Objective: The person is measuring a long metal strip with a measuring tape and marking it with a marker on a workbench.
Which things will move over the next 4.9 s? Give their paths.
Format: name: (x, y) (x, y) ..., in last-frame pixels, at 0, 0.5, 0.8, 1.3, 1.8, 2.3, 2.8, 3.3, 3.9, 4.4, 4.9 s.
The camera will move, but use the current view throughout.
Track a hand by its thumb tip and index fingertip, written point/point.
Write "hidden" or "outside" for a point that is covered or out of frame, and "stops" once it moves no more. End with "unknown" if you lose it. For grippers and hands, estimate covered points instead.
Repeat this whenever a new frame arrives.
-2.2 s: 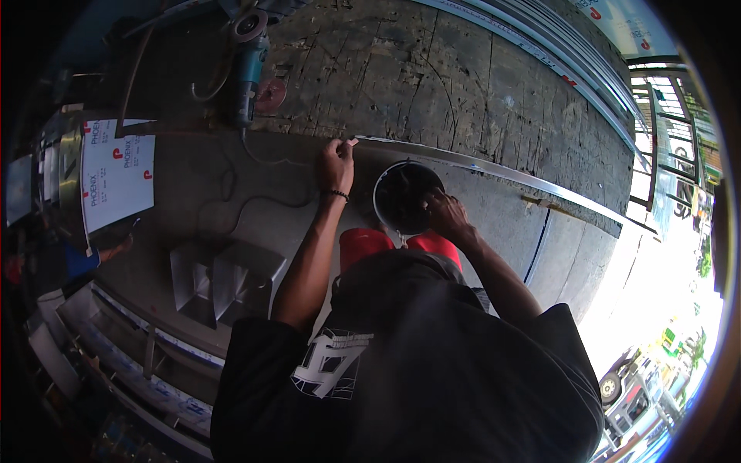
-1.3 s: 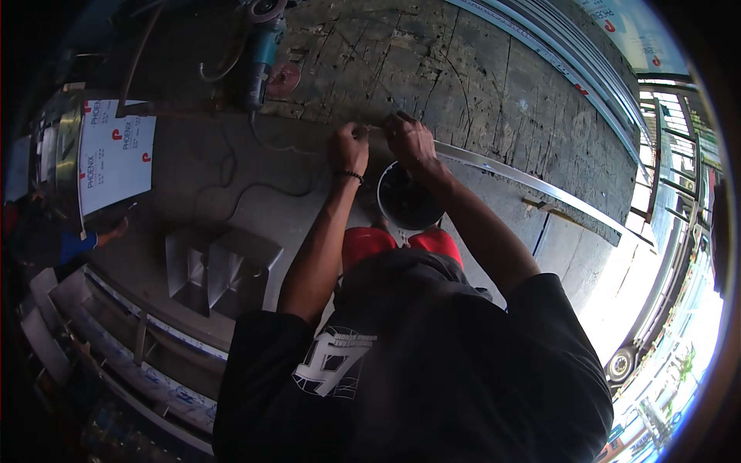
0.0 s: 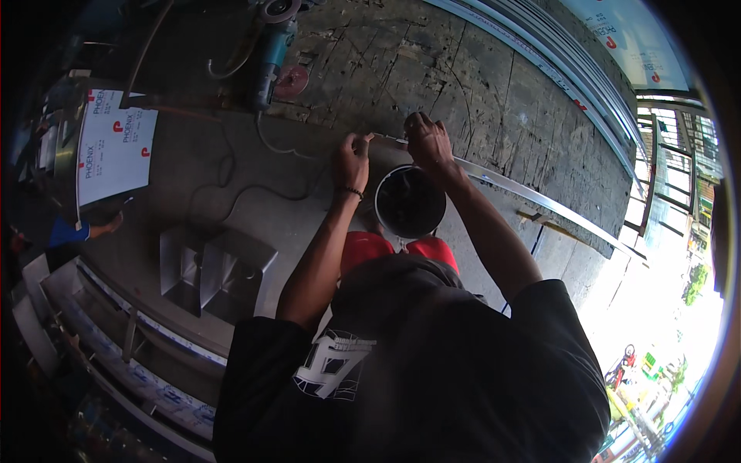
long shiny metal strip: (401, 141) (403, 145) (403, 143) (410, 144) (410, 152) (417, 158) (434, 168) (454, 177) (457, 180) (460, 194) (458, 196)
small flat blade: (367, 138) (367, 146) (369, 144) (374, 139) (370, 135) (364, 127) (363, 123) (353, 123) (342, 120) (330, 137) (324, 141)
long ribbon of protective film: hidden hidden hidden (408, 141) (429, 142) (450, 156) (505, 196) (542, 227) (524, 188) (553, 198) (582, 210)
left hand: (368, 133)/(367, 137) (366, 142)/(365, 145) (366, 140)/(365, 144) (372, 132)/(375, 141) (364, 131)/(370, 141) (361, 125)/(365, 133) (360, 123)/(361, 128) (354, 123)/(357, 127) (343, 121)/(339, 123) (337, 137)/(331, 145) (332, 141)/(324, 141)
right hand: (410, 131)/(408, 123) (389, 134)/(386, 124) (408, 135)/(404, 129) (415, 137)/(417, 130) (441, 127)/(442, 125) (464, 133)/(461, 136) (534, 196)/(531, 201) (581, 247)/(576, 247) (528, 193)/(526, 184) (558, 200)/(556, 196) (605, 209)/(602, 210)

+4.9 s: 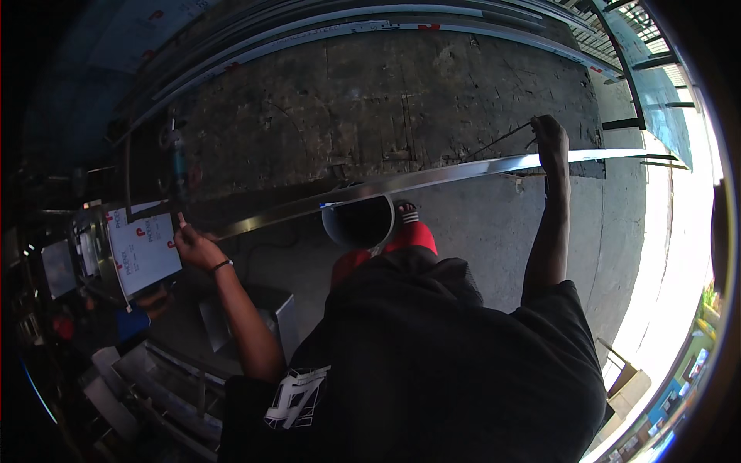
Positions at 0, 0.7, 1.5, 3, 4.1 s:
long shiny metal strip: (329, 200) (334, 208) (329, 213) (323, 199) (339, 182)
small flat blade: (182, 219) (179, 230) (158, 245) (174, 216) (200, 191)
long ribbon of protective film: (505, 137) (473, 157) (465, 166) (333, 191) (340, 221)
left hand: (180, 219)/(188, 217) (177, 231)/(181, 227) (161, 243)/(166, 240) (175, 219)/(184, 220) (200, 192)/(206, 193)
right hand: (534, 116)/(536, 120) (481, 154)/(474, 149) (475, 162)/(474, 159) (345, 201)/(336, 190) (345, 233)/(340, 224)

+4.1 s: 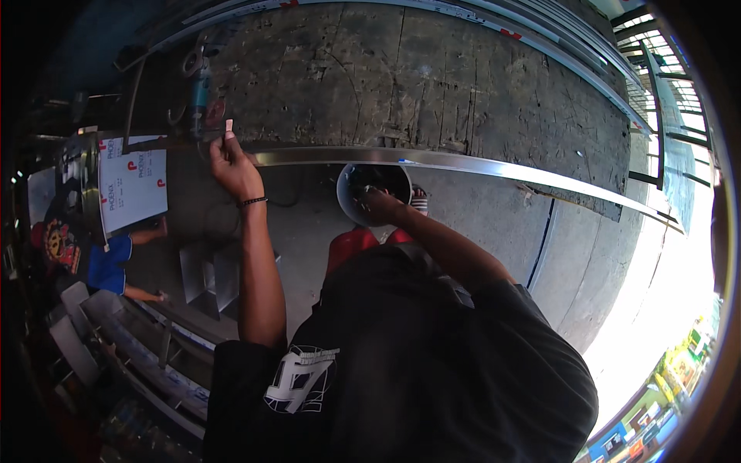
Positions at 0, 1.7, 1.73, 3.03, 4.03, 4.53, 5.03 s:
long shiny metal strip: (394, 156) (403, 160) (404, 159) (409, 160) (395, 160) (403, 155) (392, 154)
small flat blade: (229, 126) (392, 160) (393, 162) (398, 163) (240, 133) (258, 114) (260, 112)
left hand: (229, 128)/(235, 131) (392, 150)/(387, 149) (392, 151)/(386, 151) (396, 155)/(390, 156) (227, 134)/(235, 135) (252, 115)/(254, 117) (253, 113)/(255, 117)
right hand: (366, 207)/(362, 196) (423, 160)/(411, 164) (423, 160)/(411, 164) (423, 158)/(412, 161) (429, 163)/(421, 165) (425, 183)/(426, 174) (417, 155)/(408, 150)

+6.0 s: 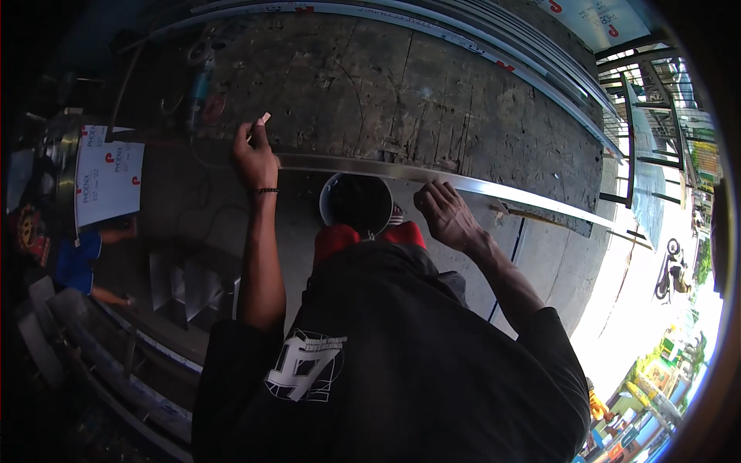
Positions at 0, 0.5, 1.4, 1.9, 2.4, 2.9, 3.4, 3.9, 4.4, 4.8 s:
long shiny metal strip: (396, 170) (423, 182) (535, 221) (511, 220) (393, 217) (354, 224) (298, 183) (295, 187) (298, 179) (298, 173)
small flat blade: (265, 118) (253, 126) (170, 180) (112, 236) (129, 217) (143, 206) (210, 142) (209, 147) (211, 153) (219, 143)
left hand: (261, 116)/(264, 125) (250, 125)/(252, 131) (110, 228)/(121, 192) (113, 229)/(134, 223) (129, 230)/(151, 210) (141, 215)/(166, 202) (200, 147)/(225, 148) (201, 150)/(225, 151) (207, 151)/(228, 157) (216, 140)/(234, 150)
right hand: (426, 203)/(423, 193) (370, 207)/(368, 191) (556, 219)/(553, 210) (550, 220)/(548, 212) (571, 255)/(562, 252) (387, 236)/(395, 190) (330, 180)/(326, 161) (324, 180)/(316, 171) (326, 172)/(316, 162) (319, 174)/(306, 160)

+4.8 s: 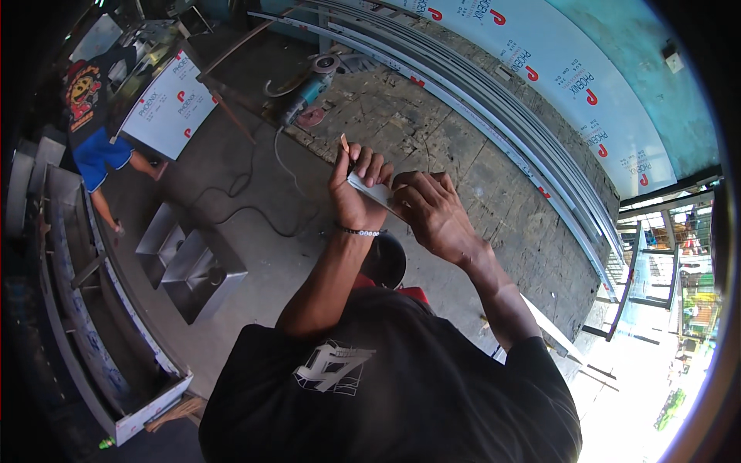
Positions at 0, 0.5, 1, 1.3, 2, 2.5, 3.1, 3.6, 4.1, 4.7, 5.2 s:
long shiny metal strip: (388, 199) (392, 196) (387, 195) (390, 188) (391, 185) (395, 189) (395, 189) (397, 188) (401, 195) (400, 190) (405, 189)
small flat blade: (344, 144) (357, 144) (356, 145) (362, 142) (366, 143) hidden hidden hidden hidden hidden hidden
short scrap of protective film: hidden (399, 193) (392, 194) (391, 188) (387, 176) (404, 168) (404, 190) (409, 192) (407, 191) (404, 190) (404, 184)
left hand: (342, 141)/(353, 156) (351, 145)/(363, 158) (346, 147)/(360, 158) (345, 145)/(358, 155) (350, 144)/(365, 158) (355, 146)/(369, 162) (363, 146)/(371, 160) (366, 148)/(374, 161) (371, 147)/(379, 162) (375, 150)/(384, 165) (382, 151)/(396, 164)
right hand: (400, 208)/(399, 193) (412, 193)/(416, 184) (401, 197)/(402, 189) (405, 190)/(407, 183) (403, 186)/(406, 176) (404, 171)/(406, 163) (411, 191)/(414, 183) (417, 191)/(420, 185) (413, 196)/(414, 188) (414, 186)/(419, 178) (415, 186)/(418, 182)

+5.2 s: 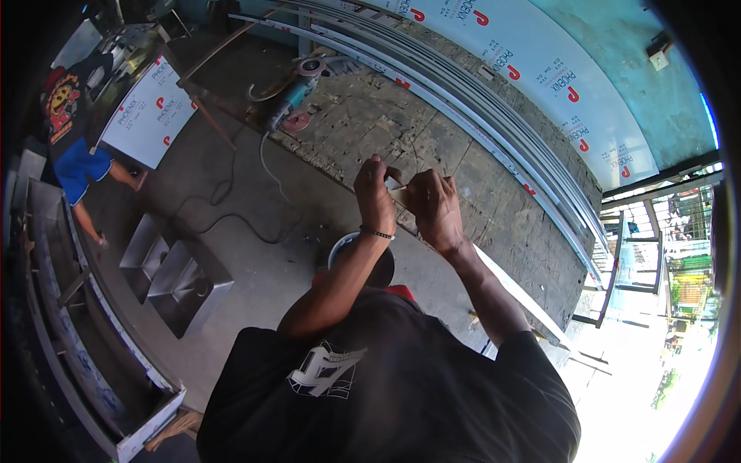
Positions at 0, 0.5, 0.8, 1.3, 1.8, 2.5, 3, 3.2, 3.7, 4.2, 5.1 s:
long shiny metal strip: (401, 193) (400, 194) (398, 196) (408, 212) (412, 204) (416, 211) (418, 210) (419, 209) (422, 208) (426, 208) (428, 210)
small flat blade: hidden hidden hidden (390, 168) (391, 158) (391, 157) (387, 154) (389, 154) (392, 153) (392, 149) (395, 148)
short scrap of protective film: (399, 189) (407, 176) (411, 168) (420, 153) (404, 191) (421, 225) (368, 260) hidden hidden hidden hidden
right hand: (410, 190)/(413, 185) (408, 194)/(405, 180) (400, 191)/(398, 176) (432, 157)/(434, 150) (406, 204)/(403, 189) (425, 249)/(425, 241) (377, 273)/(374, 261) (383, 274)/(380, 259) (442, 219)/(439, 207) (450, 217)/(451, 209) (458, 225)/(458, 218)

